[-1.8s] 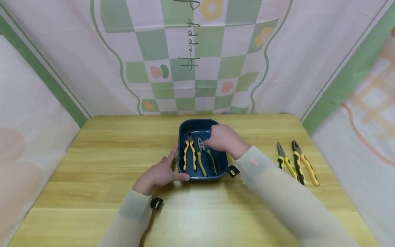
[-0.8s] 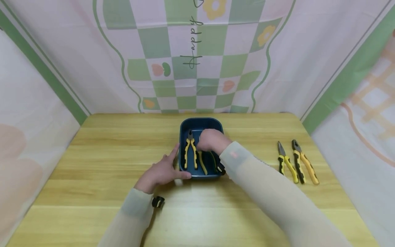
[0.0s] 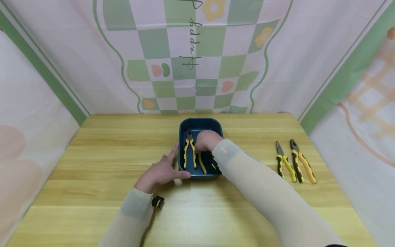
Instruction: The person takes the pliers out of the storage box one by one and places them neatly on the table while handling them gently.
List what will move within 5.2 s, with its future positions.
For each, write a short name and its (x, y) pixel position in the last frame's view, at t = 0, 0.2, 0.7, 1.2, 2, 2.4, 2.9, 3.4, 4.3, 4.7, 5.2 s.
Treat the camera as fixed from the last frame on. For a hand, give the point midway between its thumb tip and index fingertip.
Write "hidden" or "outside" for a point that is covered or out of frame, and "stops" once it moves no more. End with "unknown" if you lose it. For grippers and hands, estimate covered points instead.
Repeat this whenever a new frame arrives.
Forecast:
green and yellow pliers: (205, 155) (205, 155) (205, 155) (205, 155) (206, 154) (206, 151) (202, 147) (209, 134) (240, 130) (251, 134) (256, 144)
right hand: (207, 151) (207, 151) (208, 152) (208, 152) (209, 150) (208, 145) (202, 141) (211, 126) (244, 124) (255, 128) (259, 137)

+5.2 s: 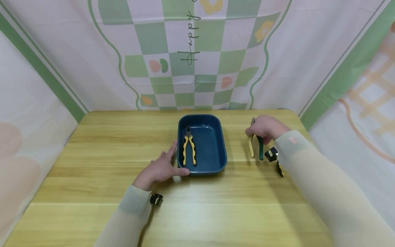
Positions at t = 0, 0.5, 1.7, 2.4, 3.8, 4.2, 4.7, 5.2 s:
green and yellow pliers: (256, 140) (260, 147) (264, 156) stops
right hand: (258, 134) (261, 143) (269, 151) (271, 151) (272, 145) (260, 133) (235, 122) (215, 122)

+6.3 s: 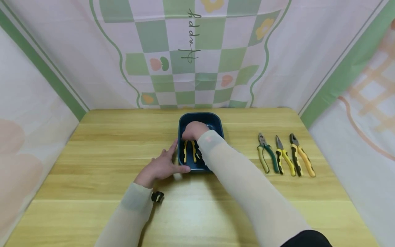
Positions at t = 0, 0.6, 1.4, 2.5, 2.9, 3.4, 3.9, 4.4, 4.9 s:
yellow and black cutting pliers: (189, 145) (193, 146) (194, 147) (197, 144) (197, 142) (198, 137) (207, 124) (224, 121) (237, 125)
right hand: (193, 139) (195, 140) (198, 140) (200, 137) (200, 137) (200, 131) (210, 119) (228, 115) (241, 119)

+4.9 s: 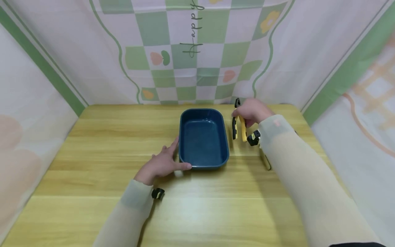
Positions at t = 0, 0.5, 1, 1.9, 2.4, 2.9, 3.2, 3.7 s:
yellow and black cutting pliers: (239, 121) (242, 132) (242, 140) (249, 149) (252, 149) stops
right hand: (244, 116) (248, 128) (247, 137) (252, 144) (255, 144) stops

